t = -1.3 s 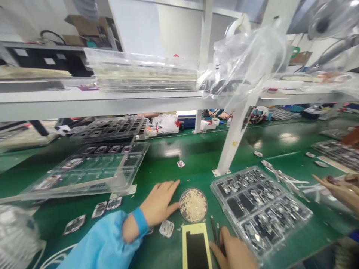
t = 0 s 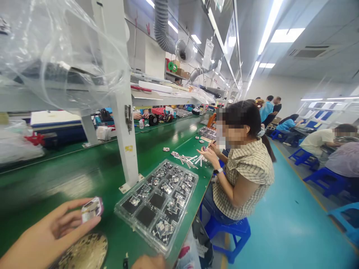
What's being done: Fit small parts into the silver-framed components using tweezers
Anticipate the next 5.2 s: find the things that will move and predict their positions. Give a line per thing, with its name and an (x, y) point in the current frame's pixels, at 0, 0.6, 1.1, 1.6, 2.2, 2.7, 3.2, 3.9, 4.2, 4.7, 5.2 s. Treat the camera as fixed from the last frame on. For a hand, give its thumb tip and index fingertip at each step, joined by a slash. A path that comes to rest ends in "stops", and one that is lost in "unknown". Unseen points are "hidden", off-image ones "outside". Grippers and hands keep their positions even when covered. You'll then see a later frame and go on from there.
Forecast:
black tweezers: hidden outside (121, 250) (118, 255) (121, 267) outside outside outside (159, 240) (146, 186) (135, 210)

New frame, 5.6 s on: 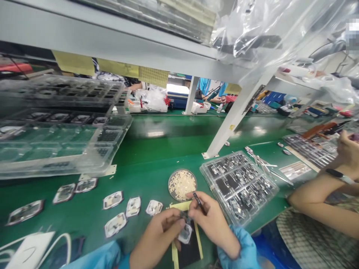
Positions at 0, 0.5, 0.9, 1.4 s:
black tweezers: (199, 203) (210, 215) (203, 211) (204, 209)
silver-framed purple component: (185, 233) (184, 218) stops
left hand: (189, 220)/(187, 227) (181, 214)/(186, 208) (183, 223)/(187, 206) (182, 223)/(187, 208)
right hand: (186, 214)/(187, 200) (193, 220)/(196, 224) (189, 218)/(192, 228) (190, 216)/(195, 228)

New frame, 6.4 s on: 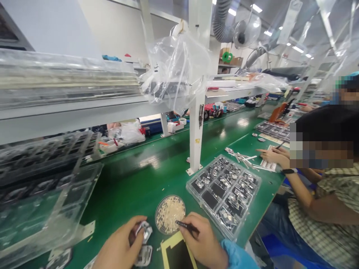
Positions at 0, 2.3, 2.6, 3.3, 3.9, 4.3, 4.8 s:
black tweezers: (187, 226) hidden hidden (227, 210) (194, 242) (195, 237) (202, 223)
silver-framed purple component: (142, 232) hidden (123, 192) stops
silver-framed purple component: hidden (181, 162) (177, 174) (156, 236) (164, 254) (166, 255) (165, 263)
left hand: (145, 226)/(146, 217) (186, 163)/(180, 159) unknown

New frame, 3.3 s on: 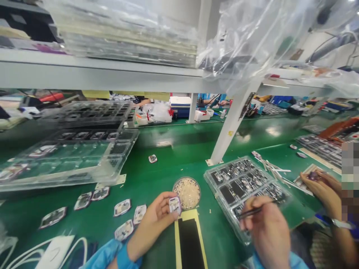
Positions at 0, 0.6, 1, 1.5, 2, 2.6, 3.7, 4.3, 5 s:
black tweezers: (255, 211) (210, 225) (210, 221) (218, 212) (216, 212) (217, 224) (258, 230) (257, 218) (199, 225)
silver-framed purple component: (174, 205) (178, 222) (179, 223) (178, 229) (186, 229) (186, 229) (185, 228) (183, 234) (187, 226)
small black display module: hidden hidden hidden hidden hidden hidden hidden (241, 212) (187, 227)
left hand: (179, 212)/(177, 197) (179, 219)/(182, 214) (180, 217)/(183, 213) (188, 227)/(185, 221) (190, 224)/(190, 217) (188, 222)/(189, 216) (185, 219)/(185, 214) (189, 225)/(188, 225) (188, 237)/(190, 214)
right hand: (266, 204)/(255, 207) (198, 226)/(196, 225) (199, 223)/(198, 224) (212, 213)/(211, 215) (208, 213)/(206, 214) (206, 226)/(206, 224) (247, 225)/(240, 233) (244, 216)/(249, 216) (191, 229)/(197, 240)

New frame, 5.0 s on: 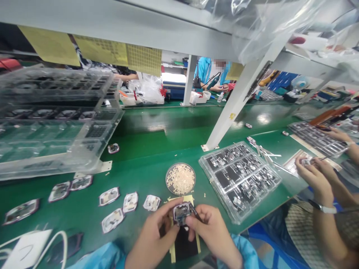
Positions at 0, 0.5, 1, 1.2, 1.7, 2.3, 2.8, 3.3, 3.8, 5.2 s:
black tweezers: (195, 212) (194, 209) (194, 208) (194, 208) (197, 205) (196, 208) (196, 206) (197, 208) (198, 205) (208, 189)
silver-framed purple component: (181, 213) (183, 214) (183, 215) (184, 215) (184, 216) (180, 218) (177, 215) (179, 218) (180, 215) (142, 213)
silver-framed purple component: (151, 203) (151, 203) (151, 203) (151, 203) (151, 203) (151, 203) (151, 203) (151, 203) (151, 203) (162, 195)
left hand: (182, 224)/(184, 200) (182, 221)/(185, 203) (182, 221)/(184, 202) (181, 220)/(184, 202) (182, 221)/(183, 204) (181, 218)/(184, 210) (180, 217)/(182, 209) (179, 219)/(183, 211) (181, 215)/(185, 208) (159, 197)/(162, 187)
right hand: (186, 217)/(192, 226) (185, 212)/(192, 224) (186, 213)/(192, 223) (186, 213)/(192, 223) (183, 213)/(191, 211) (182, 215)/(187, 218) (180, 215)/(184, 216) (178, 217)/(191, 219) (182, 212)/(188, 212) (201, 185)/(196, 187)

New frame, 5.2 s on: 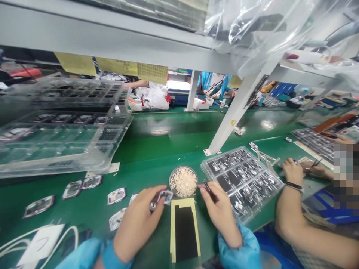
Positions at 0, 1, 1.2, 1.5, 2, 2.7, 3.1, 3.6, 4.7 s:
black tweezers: (210, 192) (204, 201) (198, 199) (198, 200) (199, 200) (206, 218) (205, 219) (204, 221) (204, 225)
silver-framed purple component: (153, 205) (149, 154) stops
silver-framed purple component: (165, 197) (172, 212) (169, 207) (166, 212) (169, 214) (172, 219) (172, 218) (172, 217) (170, 214)
left hand: (164, 197)/(167, 188) (179, 224)/(177, 207) (172, 209)/(170, 202) (172, 209)/(172, 202) (172, 208)/(172, 205) (177, 212)/(174, 209) (176, 211)/(174, 209) (176, 211)/(174, 208) (171, 206)/(171, 205)
right hand: (203, 188)/(199, 190) (192, 204)/(190, 203) (188, 203)/(186, 201) (187, 204)/(185, 203) (189, 204)/(186, 204) (187, 217)/(187, 215) (188, 217)/(186, 215) (186, 218)/(184, 216) (186, 223)/(184, 222)

